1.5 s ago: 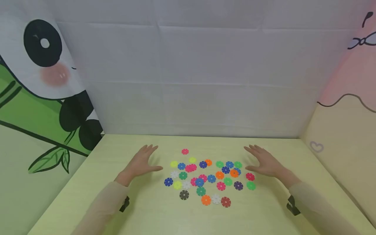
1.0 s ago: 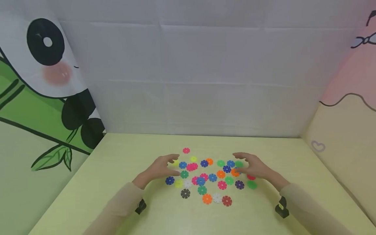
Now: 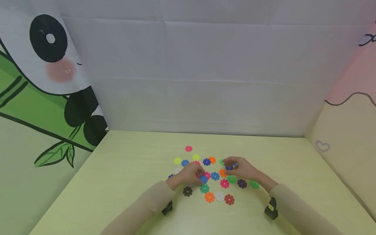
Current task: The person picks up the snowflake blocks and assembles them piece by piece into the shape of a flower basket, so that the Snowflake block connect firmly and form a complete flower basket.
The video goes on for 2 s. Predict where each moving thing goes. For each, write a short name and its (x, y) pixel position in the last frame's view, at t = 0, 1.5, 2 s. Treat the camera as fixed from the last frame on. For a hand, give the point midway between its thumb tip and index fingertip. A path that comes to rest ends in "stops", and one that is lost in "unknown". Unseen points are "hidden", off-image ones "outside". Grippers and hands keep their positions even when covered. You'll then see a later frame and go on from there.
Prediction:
right hand: (218, 167) (210, 168) unknown

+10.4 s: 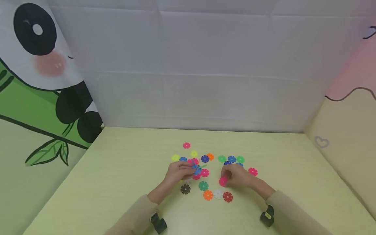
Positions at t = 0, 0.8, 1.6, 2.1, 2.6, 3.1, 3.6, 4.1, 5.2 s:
blue snowflake block: (197, 170) (204, 162) (204, 161) (205, 161) (205, 165) (207, 166) (201, 165) (207, 164) (207, 164)
blue snowflake block: (193, 163) (200, 155) (199, 155) (199, 155) (198, 161) (199, 165) (194, 165) (199, 165) (200, 163)
orange snowflake block: hidden (205, 154) (204, 153) (205, 153) (202, 157) (200, 161) (194, 161) (199, 160) (200, 159)
green snowflake block: (203, 166) (208, 157) (208, 156) (209, 156) (206, 158) (204, 159) (198, 159) (204, 157) (204, 157)
pink snowflake block: (223, 181) (212, 162) (212, 160) (212, 160) (213, 163) (210, 159) (203, 158) (210, 158) (210, 156)
dark purple snowflake block: hidden hidden hidden (242, 174) (242, 174) (242, 174) (240, 173) (220, 161) (216, 158)
left hand: (189, 167) (196, 159) (196, 158) (197, 159) (198, 158) (198, 164) (192, 165) (198, 164) (198, 163)
right hand: (217, 181) (209, 163) (209, 161) (208, 161) (209, 163) (217, 162) (235, 174) (217, 163) (213, 160)

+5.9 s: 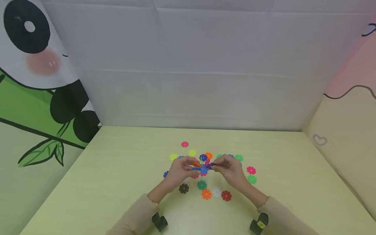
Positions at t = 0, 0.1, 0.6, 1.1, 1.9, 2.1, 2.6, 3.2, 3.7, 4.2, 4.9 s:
blue snowflake block: (204, 169) (204, 169) (204, 169) (194, 162) (192, 161) (193, 161) (197, 158) (198, 160) (200, 163) (194, 165) (196, 164)
blue snowflake block: (196, 168) (197, 168) (196, 169) (186, 162) (184, 161) (185, 161) (189, 159) (191, 161) (195, 169) stops
orange snowflake block: (196, 164) (197, 164) (196, 165) (187, 158) (185, 157) (186, 156) (189, 155) (190, 158) (192, 165) hidden hidden
green snowflake block: (201, 163) (201, 162) (201, 163) (191, 154) (189, 154) (190, 153) (193, 150) (193, 153) (193, 158) (186, 161) (188, 160)
pink snowflake block: (207, 162) (208, 162) (207, 161) (196, 154) (194, 154) (196, 153) (198, 150) (199, 152) (197, 155) (191, 158) (191, 157)
dark purple snowflake block: (211, 166) (212, 165) (211, 165) (201, 158) (198, 158) (199, 157) (203, 154) (203, 156) (203, 156) (196, 157) (197, 156)
dark red snowflake block: (226, 195) (226, 195) (226, 195) (226, 195) (221, 180) (216, 170) (206, 158) (205, 161) (207, 159) (200, 160) (202, 159)
orange snowflake block: (235, 167) (235, 167) (235, 167) (235, 167) (235, 167) (235, 167) (235, 167) (235, 167) (235, 167) (235, 167) (222, 166)
left hand: (195, 167) (196, 167) (197, 168) (186, 161) (183, 161) (184, 160) (188, 158) (189, 160) (189, 153) (186, 158) (187, 157)
right hand: (207, 166) (208, 166) (207, 166) (217, 189) (217, 180) (212, 169) (203, 160) (199, 162) (200, 161) (225, 162) (217, 165)

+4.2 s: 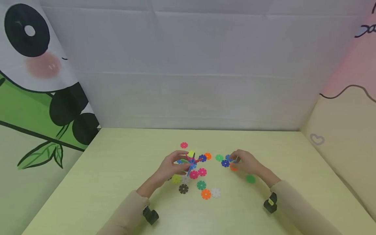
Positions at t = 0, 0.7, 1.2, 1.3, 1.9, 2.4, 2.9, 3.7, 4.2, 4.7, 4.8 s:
blue snowflake block: (189, 172) (191, 170) (198, 171) (199, 172) (199, 174) (201, 176) hidden hidden hidden hidden hidden
green snowflake block: (184, 161) (186, 160) (191, 161) (191, 162) (191, 165) (191, 169) (183, 166) (188, 167) (191, 169) stops
dark red snowflake block: (198, 161) (200, 159) (202, 159) (202, 159) (204, 160) (202, 160) (191, 156) (195, 156) (198, 158) hidden hidden
orange snowflake block: (234, 167) (220, 165) (207, 161) (207, 161) (207, 165) (204, 164) (195, 160) (200, 160) (203, 161) stops
white snowflake block: (216, 193) (216, 193) (216, 193) (216, 193) (216, 193) (216, 193) (216, 193) (207, 168) stops
left hand: (184, 159) (185, 157) (191, 158) (191, 158) (191, 160) (191, 161) (187, 161) (190, 161) (193, 161) stops
right hand: (223, 162) (215, 165) (203, 164) (203, 165) (203, 167) (201, 167) (207, 184) (204, 169) stops

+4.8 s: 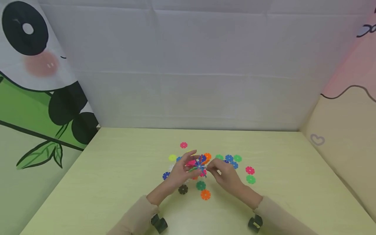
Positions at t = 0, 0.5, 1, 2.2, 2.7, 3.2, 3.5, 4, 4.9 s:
blue snowflake block: (199, 166) (195, 169) (192, 169) (196, 168) (198, 168) (200, 167) (200, 168) (190, 165) (198, 163)
orange snowflake block: (205, 161) (199, 162) (195, 161) (201, 160) (202, 160) (203, 160) (200, 159) hidden hidden
pink snowflake block: (250, 170) (250, 169) (250, 168) (211, 156) (208, 156) (208, 156) (208, 157) (195, 152) (202, 149)
green snowflake block: (251, 180) (251, 180) (251, 180) (251, 180) (251, 180) (251, 180) (251, 180) (251, 180) (220, 155)
left hand: (194, 159) (190, 161) (187, 159) (192, 158) (195, 158) (197, 157) (196, 158) (184, 157) (191, 155)
right hand: (202, 170) (218, 163) (243, 169) (206, 155) (202, 156) (203, 156) (202, 156) (237, 171) (215, 154)

